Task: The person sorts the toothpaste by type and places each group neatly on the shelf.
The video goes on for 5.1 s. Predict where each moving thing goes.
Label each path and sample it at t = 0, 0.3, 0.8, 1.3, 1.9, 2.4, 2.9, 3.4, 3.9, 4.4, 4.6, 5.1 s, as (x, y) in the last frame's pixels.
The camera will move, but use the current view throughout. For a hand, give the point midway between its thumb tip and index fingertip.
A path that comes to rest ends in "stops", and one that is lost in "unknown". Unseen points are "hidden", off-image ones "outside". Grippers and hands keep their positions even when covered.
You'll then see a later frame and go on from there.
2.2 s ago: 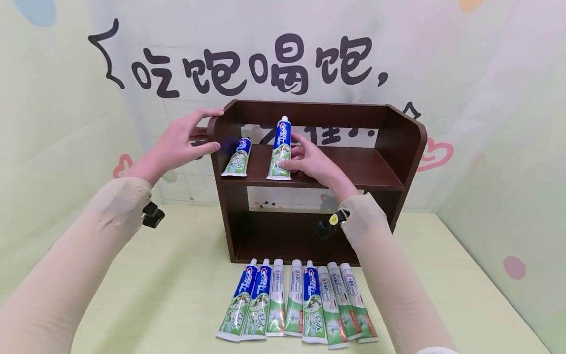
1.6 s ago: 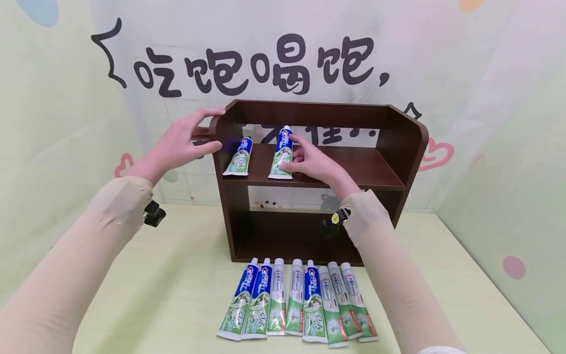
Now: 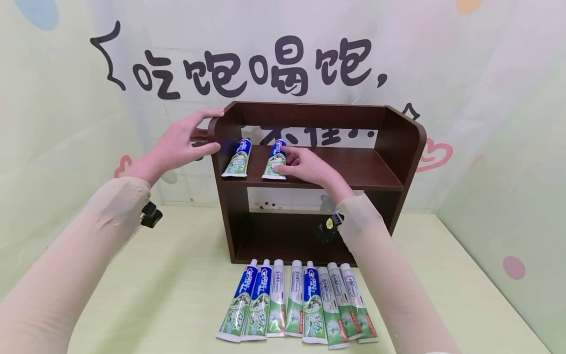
right hand: (268, 158) (268, 158) (269, 158) (274, 156) (283, 175) (292, 202) (294, 228) (297, 246) (300, 262) (301, 272) (301, 276) (303, 279)

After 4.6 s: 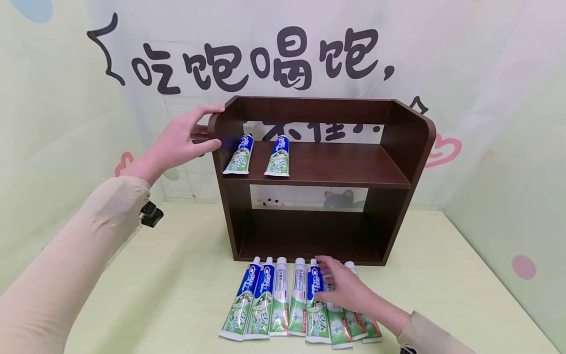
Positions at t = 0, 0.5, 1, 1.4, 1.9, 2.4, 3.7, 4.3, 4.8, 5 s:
blue and green Crest toothpaste tube: (317, 303) (317, 303) (315, 303) (313, 302) (312, 302) (312, 306) (315, 293) (316, 282) (318, 268) (318, 259)
right hand: (304, 275) (306, 279) (301, 279) (295, 279) (291, 279) (292, 283) (296, 268) (301, 258) (304, 244) (305, 237)

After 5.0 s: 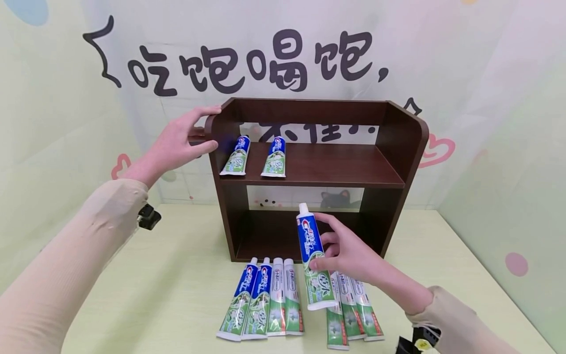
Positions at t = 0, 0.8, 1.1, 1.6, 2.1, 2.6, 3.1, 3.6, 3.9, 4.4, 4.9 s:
blue and green Crest toothpaste tube: (314, 259) (315, 224) (315, 213) (316, 183) (313, 158) (313, 140) (311, 141) (311, 145) (311, 147) (310, 151) (309, 156)
right hand: (302, 237) (305, 205) (305, 195) (306, 167) (303, 143) (304, 127) (302, 128) (304, 134) (304, 137) (305, 140) (300, 148)

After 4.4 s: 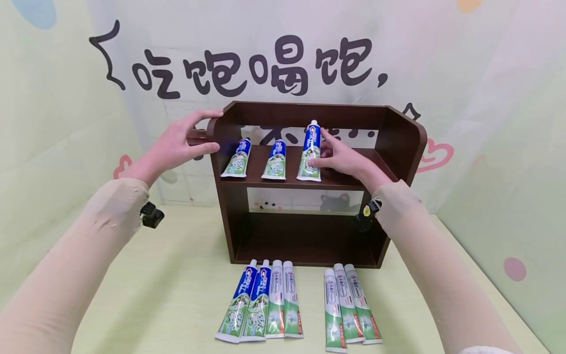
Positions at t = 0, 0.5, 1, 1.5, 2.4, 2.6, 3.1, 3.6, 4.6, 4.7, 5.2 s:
right hand: (305, 143) (300, 151) (300, 154) stops

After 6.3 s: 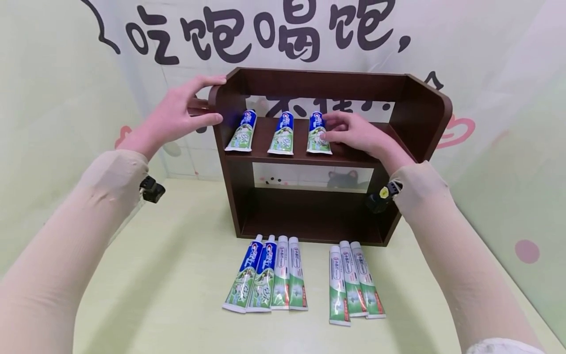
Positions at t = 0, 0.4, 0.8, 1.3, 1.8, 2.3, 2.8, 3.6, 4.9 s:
right hand: (311, 127) (297, 116) (280, 142) (259, 186) (256, 210) (257, 223) (257, 236) (254, 252) (250, 254)

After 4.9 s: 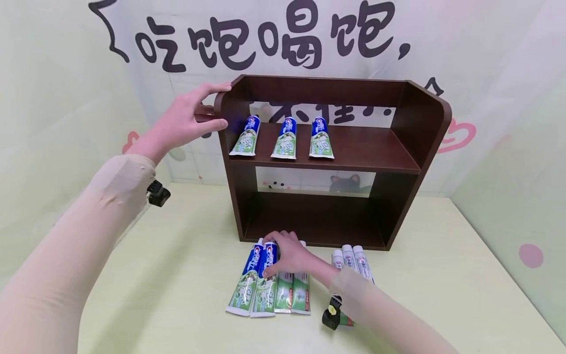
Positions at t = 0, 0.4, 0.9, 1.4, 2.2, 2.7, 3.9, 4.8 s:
blue and green Crest toothpaste tube: (266, 278) (266, 277) (265, 278) (266, 278) (265, 273) (286, 246) (326, 182) (355, 131)
right hand: (254, 256) (252, 253) (252, 252) (252, 256) (253, 247) (273, 222) (314, 169) (344, 117)

